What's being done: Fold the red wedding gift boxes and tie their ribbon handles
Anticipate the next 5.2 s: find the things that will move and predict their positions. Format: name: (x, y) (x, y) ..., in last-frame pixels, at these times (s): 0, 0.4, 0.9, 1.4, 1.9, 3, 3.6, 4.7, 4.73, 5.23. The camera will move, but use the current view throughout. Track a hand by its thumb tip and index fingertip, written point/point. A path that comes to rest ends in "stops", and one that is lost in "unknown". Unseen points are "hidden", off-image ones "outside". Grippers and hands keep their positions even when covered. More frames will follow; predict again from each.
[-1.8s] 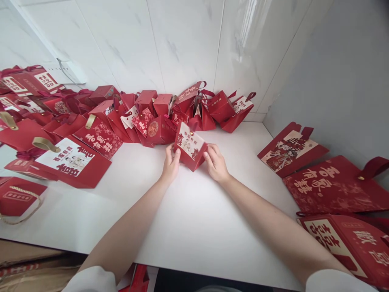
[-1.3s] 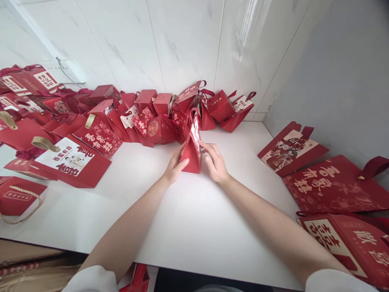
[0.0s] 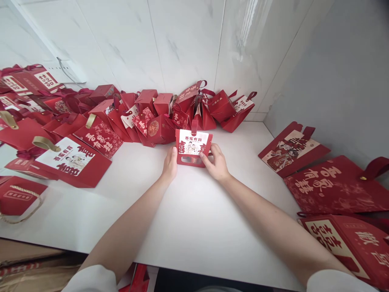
red gift box with white cartoon couple panel: (193, 148) (193, 146) (191, 146) (194, 147) (185, 150) (185, 146) (184, 145) (190, 148) stops
left hand: (174, 148)/(182, 145) (182, 150)/(180, 139) (199, 162)/(179, 137) (192, 157)/(181, 137) (195, 160)/(174, 136) (177, 147)/(182, 147) (178, 148)/(183, 147) (176, 147)/(184, 142) stops
right hand: (202, 154)/(202, 147) (201, 153)/(202, 151) (201, 154)/(201, 152) (207, 150)/(203, 147) (204, 158)/(199, 165) (203, 152)/(202, 156) (203, 151)/(202, 158) (203, 151)/(205, 143) (203, 152)/(204, 143) (203, 151)/(201, 147)

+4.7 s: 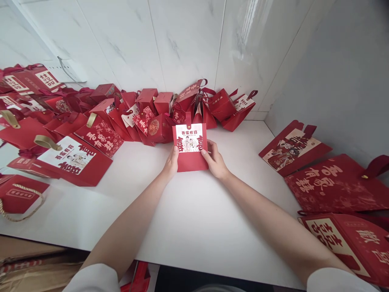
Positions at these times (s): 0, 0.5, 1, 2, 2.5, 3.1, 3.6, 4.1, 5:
red gift box with white cartoon couple panel: (190, 147) (191, 148) (208, 137) (211, 137) (193, 147) (174, 151) (169, 162) (178, 153) hidden
left hand: (176, 146)/(185, 141) (178, 146)/(185, 141) (193, 161)/(186, 138) (196, 162)/(190, 140) (177, 146)/(177, 139) (174, 149)/(166, 125) (166, 172)/(162, 160) (150, 174)/(147, 156) unknown
right hand: (203, 150)/(204, 142) (203, 150)/(201, 146) (222, 140)/(213, 140) (225, 139)/(217, 139) (209, 149)/(203, 143) (204, 149)/(200, 151) (190, 174)/(190, 155) (178, 171)/(184, 156) (170, 184)/(170, 183)

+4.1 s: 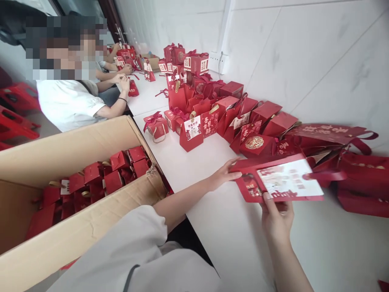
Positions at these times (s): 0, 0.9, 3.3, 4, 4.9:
red gift box with white cartoon couple panel: (277, 180) (79, 140) hidden hidden hidden
red floral gift box with gold characters: (287, 150) (287, 150) (287, 150) (287, 150) (302, 186)
left hand: (243, 177)/(240, 157) (65, 125)/(60, 124) (156, 111)/(144, 96) (267, 167)/(275, 154) (278, 183)/(280, 164)
right hand: (264, 193)/(274, 184) (241, 191)/(238, 188) (233, 185)/(229, 187) (316, 182)/(314, 179) (337, 184)/(326, 194)

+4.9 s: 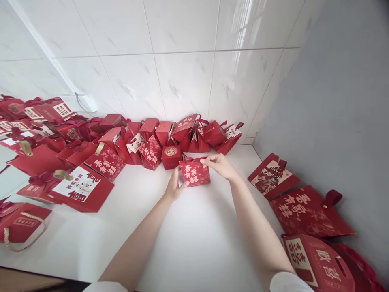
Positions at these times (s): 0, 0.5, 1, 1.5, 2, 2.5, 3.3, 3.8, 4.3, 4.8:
red floral gift box with gold characters: (195, 173) (190, 177) (191, 180) (188, 187) (188, 190) (189, 191) (189, 191) (188, 193) (189, 191) (191, 182)
left hand: (188, 180)/(182, 165) (186, 178)/(184, 169) (185, 180)/(186, 172) (186, 180)/(182, 175) (184, 180)/(184, 178) (185, 180)/(184, 180) (187, 181)/(184, 177) (189, 182)/(187, 184) (190, 184)/(186, 176) (192, 185)/(187, 176)
right hand: (201, 161)/(205, 168) (197, 170)/(203, 160) (194, 173)/(189, 161) (194, 177)/(190, 171) (190, 179)/(191, 177) (191, 179)/(191, 181) (193, 174)/(198, 183) (193, 176)/(192, 181) (192, 178)/(192, 177) (197, 177)/(188, 166)

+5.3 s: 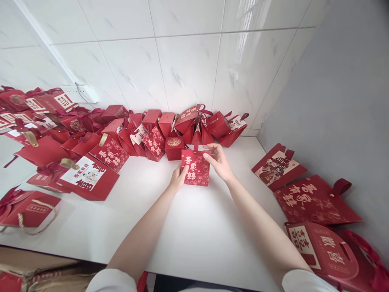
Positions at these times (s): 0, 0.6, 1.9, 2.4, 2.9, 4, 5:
red floral gift box with gold characters: (196, 168) (196, 160) (201, 166) (196, 158) (197, 161) (195, 163) (199, 158)
left hand: (188, 165)/(190, 161) (185, 162)/(189, 163) (195, 172)/(193, 173) (192, 176)/(192, 177) (197, 179)/(192, 184) (194, 177)/(192, 181) (192, 169)/(191, 169)
right hand: (204, 155)/(207, 147) (206, 162)/(207, 165) (206, 166)/(204, 165) (204, 171)/(205, 172) (203, 173)/(206, 176) (203, 171)/(204, 172) (204, 167)/(207, 165)

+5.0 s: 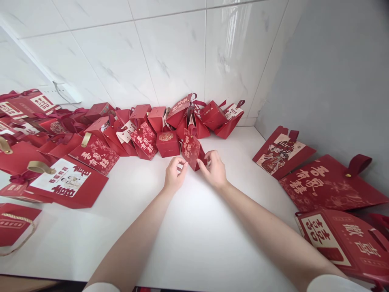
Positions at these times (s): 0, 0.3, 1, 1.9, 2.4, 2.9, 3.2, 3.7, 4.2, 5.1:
left hand: (186, 164)/(185, 164) (184, 163)/(180, 157) (181, 159)/(183, 159) (186, 168)/(189, 164) (190, 174)/(190, 164) (180, 164)/(179, 157) (182, 167)/(183, 160) (179, 163)/(182, 159) stops
right hand: (199, 160)/(203, 159) (196, 164)/(206, 148) (206, 153)/(208, 158) (206, 154)/(207, 158) (207, 153)/(208, 158) (203, 156)/(206, 161) (203, 156)/(206, 161) (201, 157)/(205, 163) stops

